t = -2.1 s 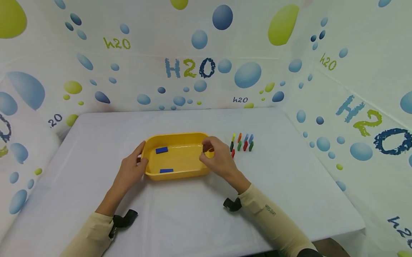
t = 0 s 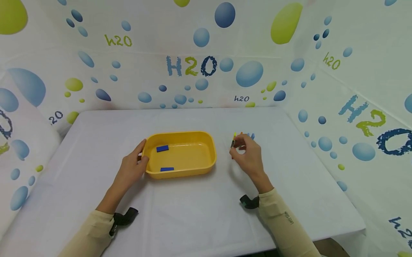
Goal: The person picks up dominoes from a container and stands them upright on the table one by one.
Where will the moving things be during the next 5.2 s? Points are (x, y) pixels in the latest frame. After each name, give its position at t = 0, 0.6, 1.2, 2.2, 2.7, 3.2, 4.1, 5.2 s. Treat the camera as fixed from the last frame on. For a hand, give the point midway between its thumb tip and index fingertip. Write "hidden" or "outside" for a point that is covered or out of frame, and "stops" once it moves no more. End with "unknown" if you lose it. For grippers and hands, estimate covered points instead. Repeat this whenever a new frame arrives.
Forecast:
dark brown domino: (235, 144) (242, 143) (244, 147) (243, 151) stops
right hand: (229, 144) (236, 143) (237, 147) (235, 151) (235, 151) (236, 151) (241, 144) (192, 142)

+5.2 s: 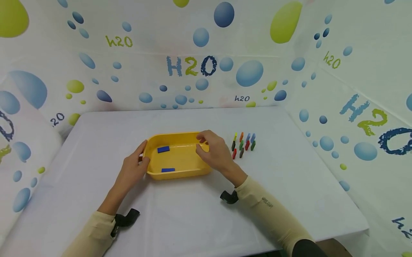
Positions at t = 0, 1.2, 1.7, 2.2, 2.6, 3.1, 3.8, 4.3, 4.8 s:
blue domino: (168, 170) (168, 170) (168, 170) (168, 170) (166, 171) (166, 164) (167, 156) (170, 153) (174, 150)
right hand: (192, 142) (165, 159) (157, 166) (158, 169) (158, 170) (157, 165) (159, 158) (163, 154) (167, 151)

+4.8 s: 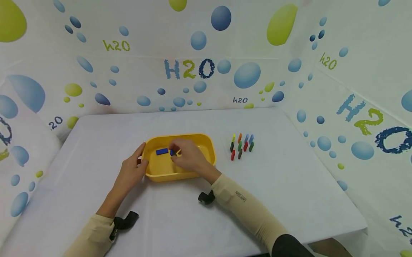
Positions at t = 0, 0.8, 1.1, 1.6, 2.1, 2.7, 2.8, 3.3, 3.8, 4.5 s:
blue domino: (173, 153) (182, 150) (188, 149) (198, 148) (208, 146) (217, 145) (218, 145) (224, 145) (231, 145) (243, 144)
right hand: (166, 154) (175, 151) (181, 150) (191, 148) (201, 147) (210, 145) (211, 145) (216, 145) (224, 145) (235, 144)

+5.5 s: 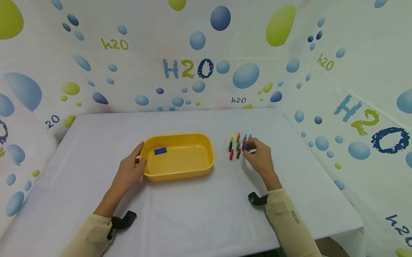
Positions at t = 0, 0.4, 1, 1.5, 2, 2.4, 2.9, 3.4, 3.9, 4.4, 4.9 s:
right hand: (240, 148) (239, 149) (239, 151) (239, 152) (239, 152) (239, 151) (240, 144) (215, 137) (196, 137) (178, 146) (167, 152)

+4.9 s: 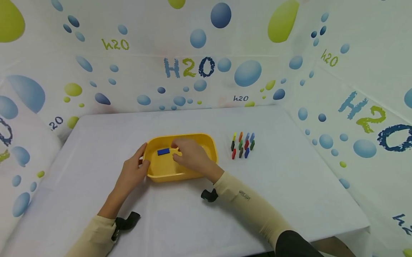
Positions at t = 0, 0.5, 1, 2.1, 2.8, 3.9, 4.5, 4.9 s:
blue domino: (164, 151) (164, 151) hidden (167, 161) stops
right hand: (168, 152) (156, 156) (157, 160) (164, 161) (162, 163) stops

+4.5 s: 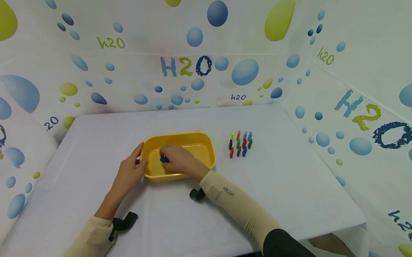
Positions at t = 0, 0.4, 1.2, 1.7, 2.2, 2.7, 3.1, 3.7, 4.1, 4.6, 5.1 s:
blue domino: (164, 159) (164, 159) (164, 158) (164, 158) (164, 157) (164, 152) (168, 150) (172, 147) (179, 144) (189, 144) (198, 143)
right hand: (158, 161) (157, 161) (158, 160) (158, 160) (158, 160) (158, 155) (161, 152) (166, 150) (172, 147) (182, 146) (190, 145)

